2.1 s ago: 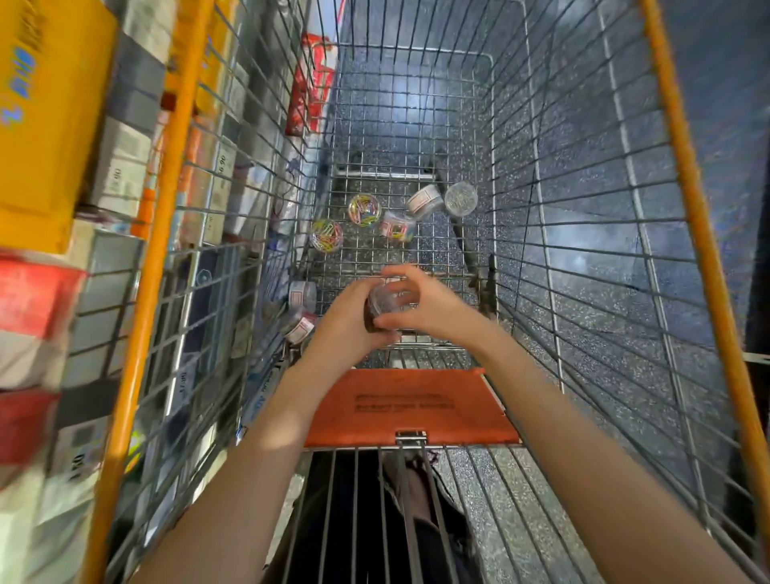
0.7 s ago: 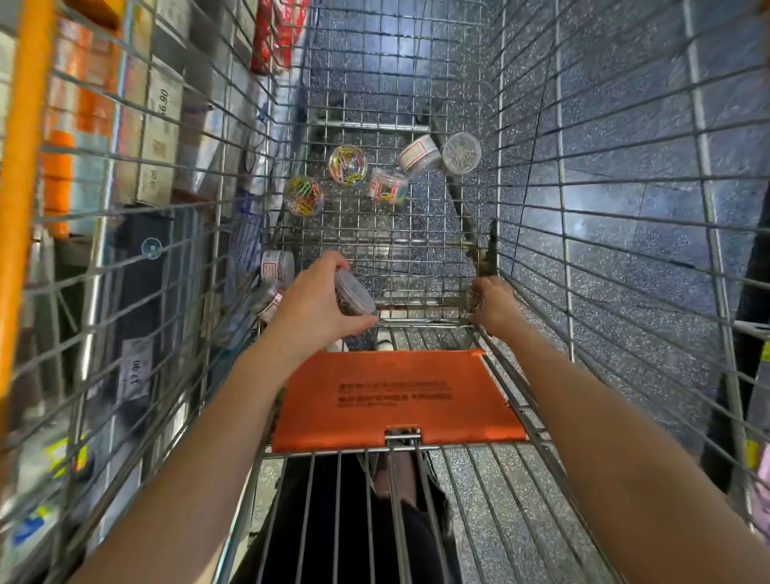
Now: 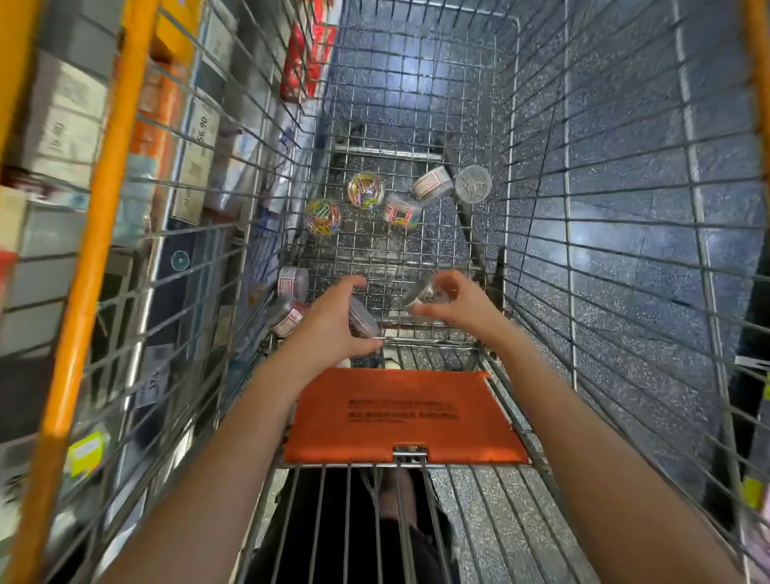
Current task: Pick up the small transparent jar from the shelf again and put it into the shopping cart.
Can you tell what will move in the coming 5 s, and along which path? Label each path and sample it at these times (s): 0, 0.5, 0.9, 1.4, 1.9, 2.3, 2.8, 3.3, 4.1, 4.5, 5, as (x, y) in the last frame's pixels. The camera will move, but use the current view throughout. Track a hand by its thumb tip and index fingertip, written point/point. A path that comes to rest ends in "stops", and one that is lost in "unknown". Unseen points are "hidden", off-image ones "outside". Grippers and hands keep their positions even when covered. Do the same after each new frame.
clear jar of metal clips: (360, 318) (352, 320) (344, 310) (340, 308) (335, 309) (340, 310) (334, 299) (331, 275) hidden hidden hidden
clear jar of metal clips with barcode label: (423, 296) (367, 301) (358, 298) (354, 297) (349, 296) (352, 299) (348, 289) (348, 275) hidden hidden hidden
clear jar of colored paper clips: (403, 212) (403, 212) (403, 212) (403, 212) (398, 215) (400, 216) (402, 240) (400, 218) hidden hidden hidden
left hand: (388, 344)/(368, 277) (397, 348)/(361, 274) (382, 331)/(355, 277) (372, 325)/(345, 274) (365, 322)/(339, 271) (369, 324)/(344, 275) (368, 319)/(339, 262) (387, 318)/(348, 248) unknown
right hand: (412, 311)/(428, 282) (363, 318)/(362, 274) (358, 309)/(357, 268) (388, 261)/(395, 230) (394, 237)/(404, 200) (396, 233)/(401, 205) (394, 260)/(408, 234) (376, 259)/(417, 223) unknown

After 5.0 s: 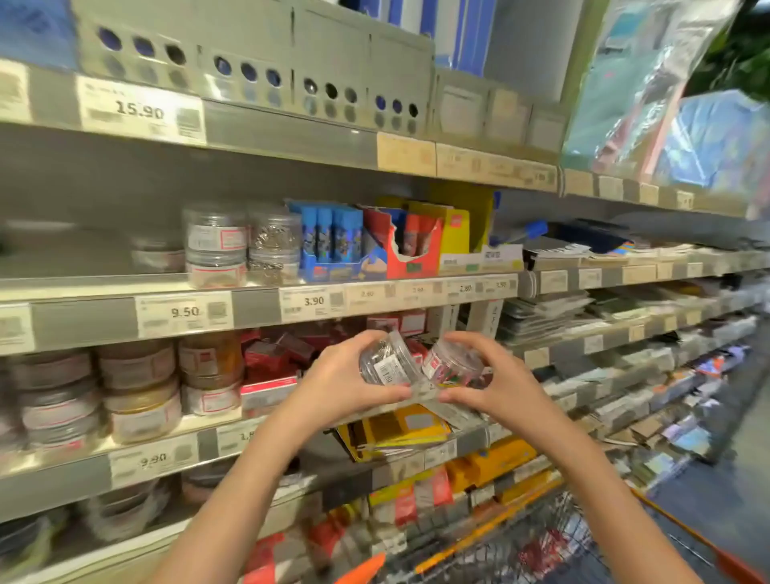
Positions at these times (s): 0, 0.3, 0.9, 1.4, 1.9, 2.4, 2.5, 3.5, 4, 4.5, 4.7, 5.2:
clear jar of metal clips: (374, 367) (291, 341) (15, 219) outside outside outside outside stops
clear jar of metal clips with barcode label: (391, 364) (325, 340) (146, 230) outside outside outside outside outside (28, 183) (123, 222) (143, 235) (145, 254)
clear jar of colored paper clips: (452, 365) (385, 329) (267, 249) (102, 226) (75, 239) (79, 254) (80, 255) (57, 255) stops
left hand: (415, 394)/(393, 333) (347, 375)/(335, 313) (183, 258)/(174, 191) (31, 203)/outside (16, 223)/outside (18, 225)/outside (14, 221)/outside (9, 222)/outside (69, 200)/(51, 151) (148, 241)/(157, 196) (159, 253)/(167, 197) (156, 269)/(171, 232)
right hand: (433, 394)/(438, 334) (362, 366)/(369, 297) (238, 289)/(249, 215) (56, 260)/(94, 184) (21, 268)/(71, 205) (26, 267)/(63, 217) (27, 269)/(61, 217) (80, 228)/(86, 196) (183, 246)/(203, 216) (187, 255)/(202, 214) (181, 262)/(199, 212) (160, 243)/(194, 209)

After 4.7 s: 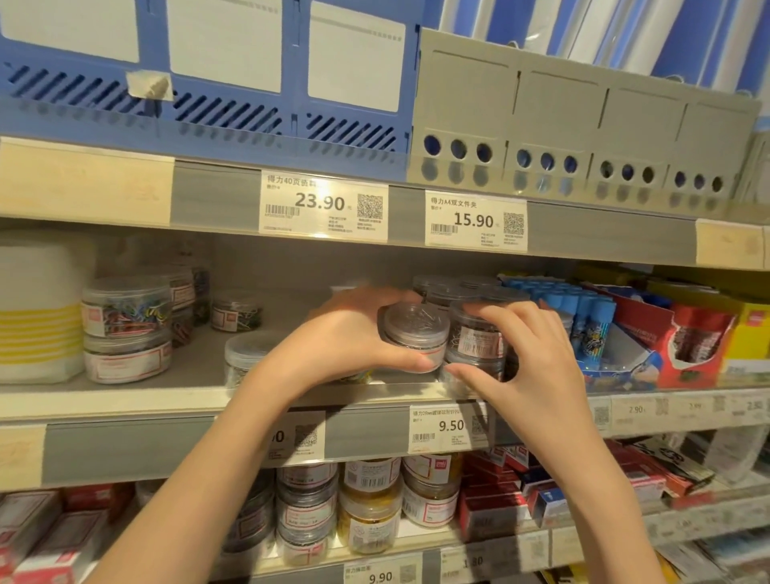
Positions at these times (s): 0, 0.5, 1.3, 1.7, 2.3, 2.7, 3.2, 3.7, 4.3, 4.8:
clear jar of metal clips: (250, 359) (250, 359) (250, 359) (250, 359) (249, 353) (318, 299) (390, 295) stops
clear jar of metal clips with barcode label: (414, 336) (411, 355) (405, 361) stops
left hand: (439, 362)/(429, 291) (431, 378)/(429, 327) (391, 351)/(404, 308) (297, 369)/(310, 329) (283, 358)/(283, 317) (351, 309)/(352, 269) (410, 287)/(399, 262) (404, 290)/(392, 265) (404, 286)/(375, 261) (352, 285)/(349, 266)
right hand: (446, 366)/(467, 311) (448, 354)/(469, 310) (440, 358)/(469, 313) (447, 364)/(470, 315) (442, 358)/(471, 313) (448, 352)/(469, 311) (450, 350)/(470, 309) (451, 349)/(470, 312) (452, 350)/(469, 314) (464, 337)/(463, 311)

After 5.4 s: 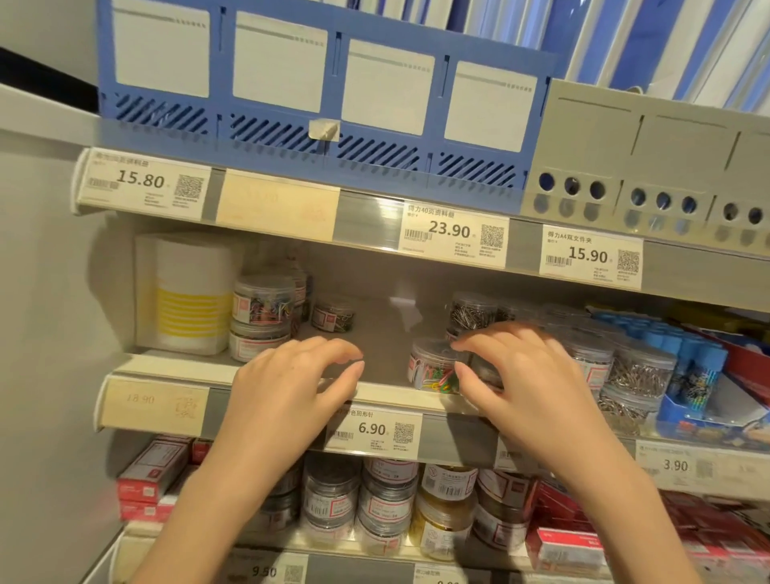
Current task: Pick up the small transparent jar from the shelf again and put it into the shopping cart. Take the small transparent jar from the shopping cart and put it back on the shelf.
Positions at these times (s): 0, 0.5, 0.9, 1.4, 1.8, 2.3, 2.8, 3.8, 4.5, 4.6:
clear jar of colored paper clips: (436, 366) (406, 359) (350, 336) (328, 329) (323, 328) (324, 327) (324, 326) (324, 326) hidden hidden
left hand: (364, 364)/(362, 363) (345, 360)/(338, 387) (345, 359)/(342, 381) (348, 360)/(344, 379) (347, 359)/(345, 378) (348, 359)/(345, 378) (344, 362)/(342, 382) outside/(614, 528) outside outside
right hand: (452, 357)/(447, 342) (422, 345)/(401, 322) (356, 339)/(345, 319) (333, 354)/(323, 311) (332, 355)/(325, 311) (334, 358)/(325, 312) (377, 342)/(366, 309) outside/(638, 547) outside outside

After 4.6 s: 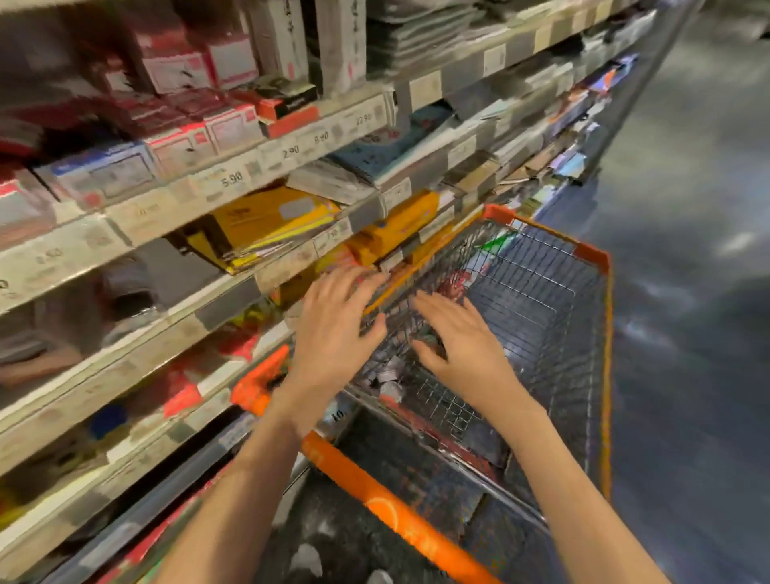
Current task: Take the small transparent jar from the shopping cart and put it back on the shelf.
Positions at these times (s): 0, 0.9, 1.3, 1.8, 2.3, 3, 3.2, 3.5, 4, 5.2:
clear jar with red-bordered label: hidden (493, 345) (493, 345) (493, 345) (493, 352) (481, 362) (474, 354) (464, 339) (459, 349) (467, 361)
clear jar of silver paper clips: hidden hidden (515, 347) (515, 347) (515, 347) (515, 347) (515, 347) (515, 347) (515, 347) (510, 369)
left hand: (381, 312)/(380, 279) (465, 306)/(472, 284) (479, 323)/(483, 302) (471, 339)/(475, 320) (459, 350)/(462, 332) (456, 351)/(460, 331) (456, 355)/(463, 329) (461, 357)/(471, 324) (460, 364)/(464, 339) (479, 377)/(475, 355)
right hand: (411, 338)/(410, 291) (482, 321)/(494, 299) (492, 347)/(504, 327) (493, 359)/(503, 345) (488, 358)/(497, 347) (473, 363)/(484, 358) (476, 359)/(482, 350) (470, 341)/(473, 336) (477, 344)/(481, 338) (500, 377)/(515, 363)

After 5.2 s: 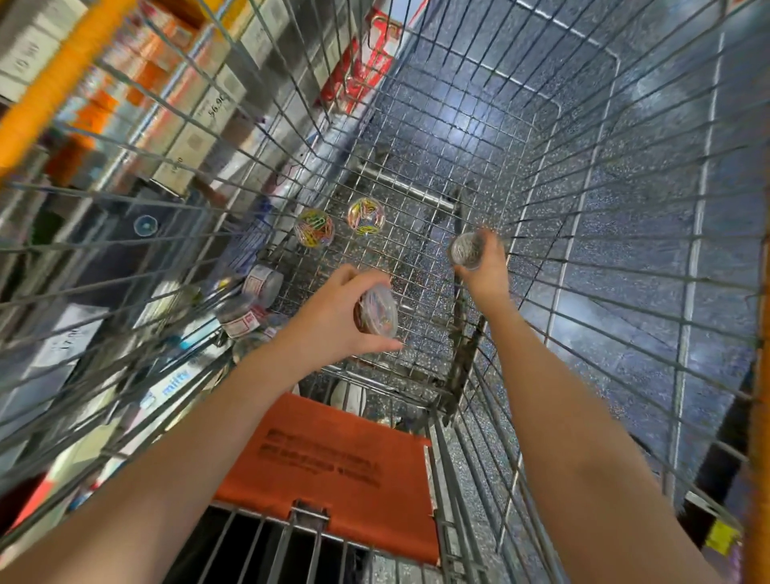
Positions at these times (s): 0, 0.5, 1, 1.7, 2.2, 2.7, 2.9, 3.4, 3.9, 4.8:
clear jar with red-bordered label: (377, 312) (351, 321) (316, 326) (281, 345) (271, 334) (271, 306) (269, 296) (265, 291) (267, 293) (279, 312)
clear jar of silver paper clips: (468, 249) (433, 278) (400, 273) (321, 315) (303, 311) (296, 296) (292, 286) (289, 283) (290, 285) (301, 305)
clear jar of colored paper clips: (366, 217) (366, 217) (366, 217) (366, 217) (366, 217) (366, 217) (366, 217) (364, 215) (360, 232) (344, 264)
left hand: (404, 345)/(395, 279) (381, 352)/(360, 294) (365, 364)/(352, 274) (349, 391)/(334, 289) (331, 361)/(312, 280) (320, 331)/(297, 262) (320, 320)/(291, 252) (316, 320)/(290, 253) (315, 321)/(290, 251) (324, 343)/(303, 262)
right hand: (451, 269)/(477, 235) (416, 294)/(432, 264) (382, 301)/(399, 247) (319, 336)/(332, 271) (302, 331)/(312, 274) (337, 280)/(354, 231) (347, 257)/(370, 209) (353, 241)/(369, 190) (352, 255)/(365, 211) (338, 274)/(354, 236)

